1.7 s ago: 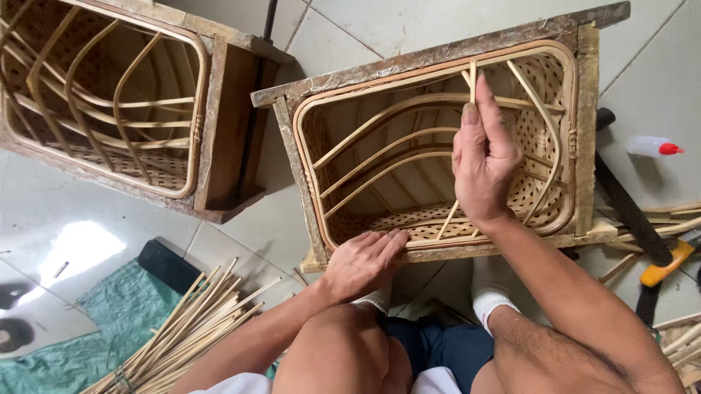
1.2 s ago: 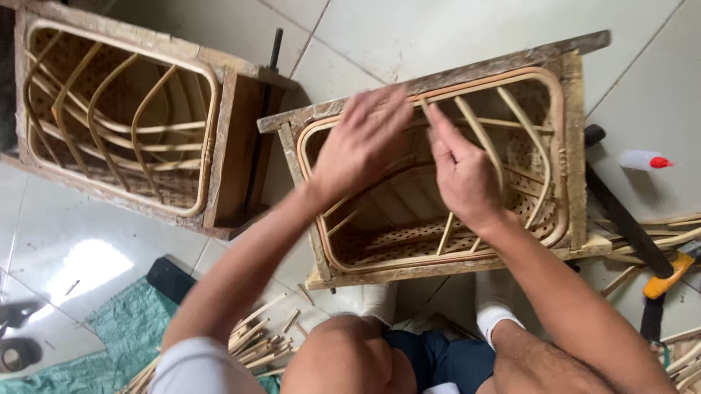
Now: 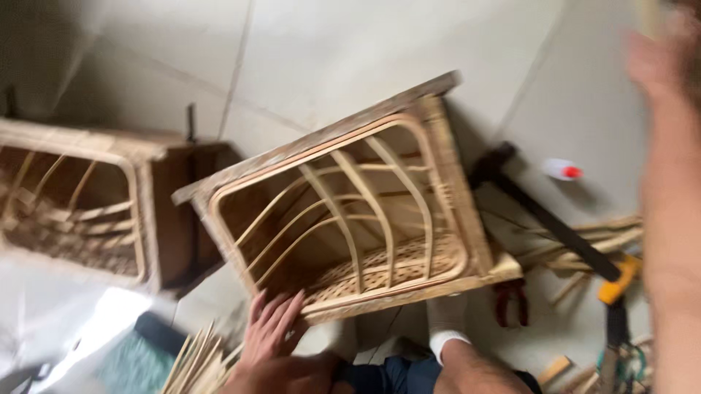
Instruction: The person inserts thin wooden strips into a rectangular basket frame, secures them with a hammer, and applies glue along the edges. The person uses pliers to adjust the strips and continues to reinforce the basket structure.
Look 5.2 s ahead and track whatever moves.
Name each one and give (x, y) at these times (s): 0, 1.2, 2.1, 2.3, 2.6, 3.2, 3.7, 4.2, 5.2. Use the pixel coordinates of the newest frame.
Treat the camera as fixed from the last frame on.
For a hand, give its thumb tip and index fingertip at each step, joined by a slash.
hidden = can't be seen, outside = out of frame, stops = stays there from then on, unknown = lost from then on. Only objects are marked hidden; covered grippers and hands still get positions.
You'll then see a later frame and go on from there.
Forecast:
woven basket in wooden mold frame: (340, 213) (303, 239) (333, 237) (335, 239) (313, 228) (316, 220) (333, 221) (327, 219) (293, 238)
thin wooden strip: hidden (291, 246) (318, 252) (308, 250) (294, 237) stops
wider wooden strip: hidden hidden hidden hidden hidden hidden (574, 299) (290, 245) (277, 242)
left hand: (308, 332)/(299, 296) (289, 310)/(284, 288) (257, 205)/(272, 180) (251, 211)/(262, 187) (292, 334)/(286, 314) (298, 326)/(289, 302) (310, 323)/(295, 302) (303, 326)/(290, 306) (217, 217)/(194, 194)

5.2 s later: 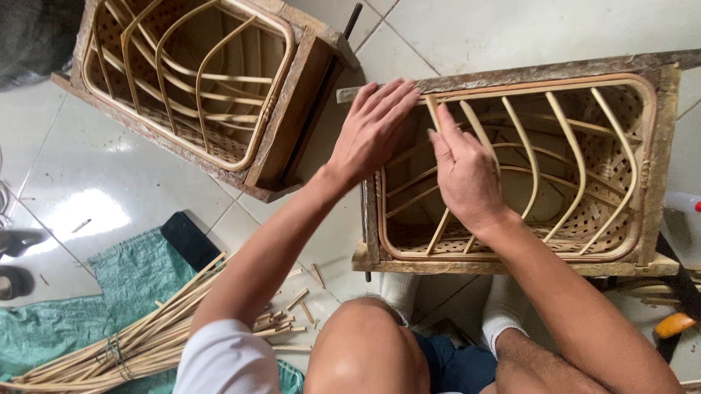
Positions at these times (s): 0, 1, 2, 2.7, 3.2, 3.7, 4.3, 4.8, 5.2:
woven basket in wooden mold frame: (513, 173) (499, 163) (519, 172) (522, 180) (508, 173) (495, 171) (501, 168) (489, 171) (481, 179)
dark-handled hammer: (674, 263) (674, 263) (663, 217) (513, 302) (444, 302) (412, 213) (399, 225) (515, 136) (656, 157)
left hand: (402, 127)/(412, 93) (404, 248)/(422, 225) (402, 265)/(412, 247) (394, 247)/(373, 203) (347, 228)/(367, 211) (342, 228)/(363, 213) (345, 224)/(360, 210) (349, 221)/(361, 213) (380, 220)/(371, 194)
right hand: (433, 137)/(441, 107) (637, 240)/(639, 231) (655, 229)/(665, 227) (512, 313)/(499, 279) (444, 314)/(427, 275) (401, 228)/(394, 196) (391, 239)/(383, 202) (487, 115)/(480, 88) (632, 118)/(618, 104)

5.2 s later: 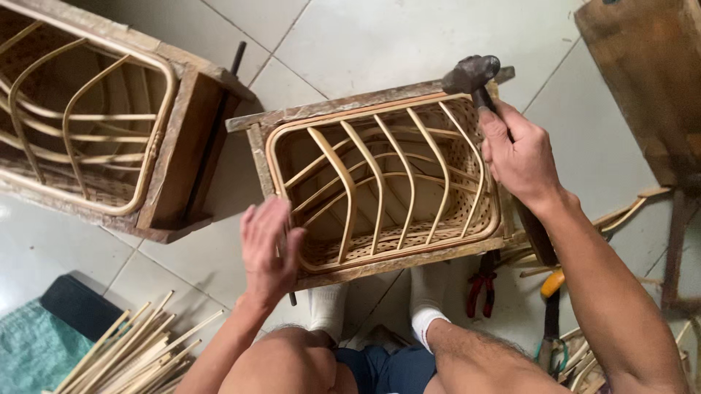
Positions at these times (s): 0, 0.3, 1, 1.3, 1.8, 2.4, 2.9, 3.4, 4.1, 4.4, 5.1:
woven basket in wooden mold frame: (383, 184) (382, 181) (378, 188) (375, 183) (380, 179) (381, 193) (392, 178) (377, 173) (393, 69) (405, 73) (416, 95)
dark-handled hammer: (506, 148) (478, 135) (553, 168) (546, 229) (534, 317) (468, 305) (494, 312) (537, 289) (571, 88) (568, 51) (529, 265)
left hand: (299, 237)/(285, 213) (344, 297)/(332, 255) (335, 284)/(330, 255) (330, 284)/(329, 256) (324, 294)/(347, 269) (330, 310)/(340, 271) (339, 342)/(359, 274) (332, 283)/(342, 264) (329, 184)/(295, 153) (362, 160)/(329, 129) (322, 175)/(322, 153)
right hand: (483, 119)/(474, 108) (458, 122)/(453, 100) (532, 133)/(518, 136) (531, 203)/(523, 197) (514, 304)/(513, 282) (455, 310)/(452, 277) (481, 304)/(480, 275) (520, 275)/(520, 262) (563, 52)/(566, 54) (554, 33)/(557, 39) (522, 228)/(519, 223)

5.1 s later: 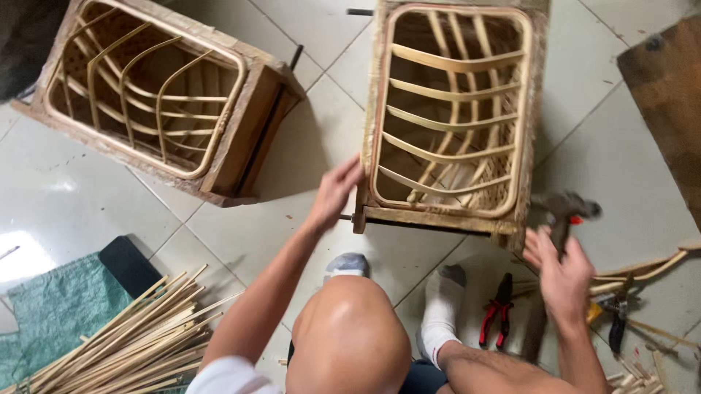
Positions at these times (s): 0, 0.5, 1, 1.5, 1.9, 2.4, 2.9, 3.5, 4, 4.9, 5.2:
woven basket in wooden mold frame: (451, 112) (433, 116) (440, 105) (440, 111) (444, 117) (446, 120) (441, 115) (444, 112) (450, 111) (433, 119) (432, 118)
dark-handled hammer: (551, 268) (394, 205) (389, 186) (569, 280) (542, 263) (555, 283) (544, 261) (537, 347) (538, 340) stops
red-handled pliers: (498, 312) (498, 312) (498, 312) (498, 312) (498, 312) (498, 312) (498, 312) (498, 312) (498, 312) (540, 303) (470, 207)
left hand: (362, 168)/(362, 152) (363, 223)/(343, 180) (363, 217)/(353, 187) (361, 216)/(344, 176) (382, 223)/(382, 189) (385, 221)/(386, 193) (386, 220)/(387, 191) (387, 221)/(387, 193) (344, 184)/(342, 169) (356, 167)/(351, 149) (353, 170)/(350, 150)
right hand: (545, 231)/(541, 229) (394, 203)/(392, 179) (378, 186)/(378, 162) (543, 245)/(542, 234) (519, 250)/(525, 227) (521, 269)/(524, 256) (522, 241)/(527, 232) (506, 332)/(516, 327) (498, 326)/(513, 326) (527, 308)/(519, 303) (490, 243)/(490, 227)

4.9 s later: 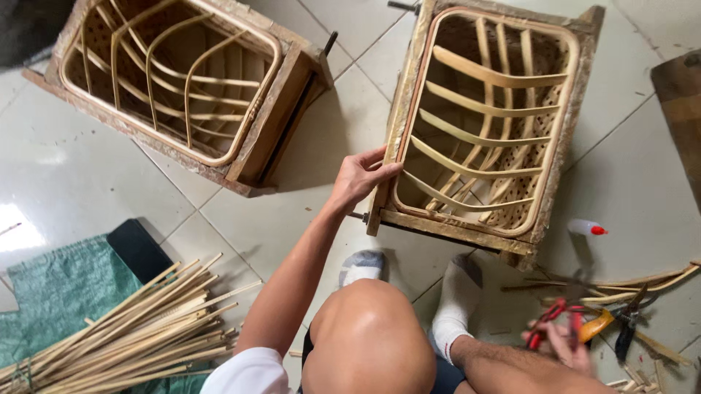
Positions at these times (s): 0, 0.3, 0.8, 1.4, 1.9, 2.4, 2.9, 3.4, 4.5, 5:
woven basket in wooden mold frame: (484, 123) (484, 121) (484, 110) (481, 114) (481, 113) (481, 107) (487, 120) (492, 124) (487, 119) (487, 118)
dark-handled hammer: (558, 348) (560, 349) (560, 349) (560, 349) (560, 349) (560, 349) (560, 349) (560, 349) (565, 351) (571, 313)
red-handled pliers: (562, 312) (512, 214) (444, 172) (440, 167) (437, 168) (437, 160) (613, 275) (522, 297) (509, 285) (509, 285)
left hand: (399, 164)/(392, 145) (397, 167)/(391, 146) (399, 167)/(386, 147) (401, 165)/(385, 146) (399, 167)/(383, 146) (397, 162)/(386, 144) (420, 233)/(415, 201) (423, 226)/(427, 204) (404, 223)/(433, 204) (414, 233)/(421, 206)
right hand: (548, 316)/(540, 310) (533, 252)/(531, 236) (471, 200)/(470, 191) (475, 194)/(479, 194) (473, 198)/(478, 198) (473, 189)/(482, 192) (578, 290)/(586, 292) (499, 304)/(514, 298) (515, 339)/(531, 332) (547, 317)/(553, 294)

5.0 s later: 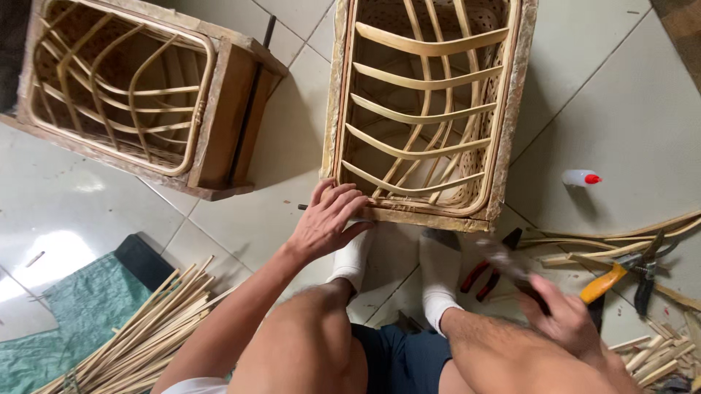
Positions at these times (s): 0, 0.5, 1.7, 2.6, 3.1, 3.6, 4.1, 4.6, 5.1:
woven basket in wooden mold frame: (427, 93) (433, 101) (423, 91) (426, 83) (423, 97) (421, 94) (415, 101) (421, 98) (414, 95)
dark-handled hammer: (537, 295) (535, 266) outside (588, 131) (527, 317) (520, 316) (520, 300) stops
small glue bottle with red cap: (580, 178) (580, 178) (580, 178) (580, 178) (580, 178) (580, 178) (585, 188) (505, 14) outside
left hand: (368, 224)/(368, 196) (337, 181)/(329, 154) (332, 171)/(327, 144) (318, 179)/(312, 159) (356, 222)/(367, 200) (356, 219)/(366, 202) (364, 231)/(365, 191) (357, 225)/(362, 193) (358, 223)/(358, 187)
right hand: (520, 299)/(526, 274) (531, 271)/(530, 242) outside (588, 135)/(578, 148) (508, 323)/(520, 319) (510, 321)/(520, 315) (572, 175)/(591, 174) (498, 46)/(516, 14) outside

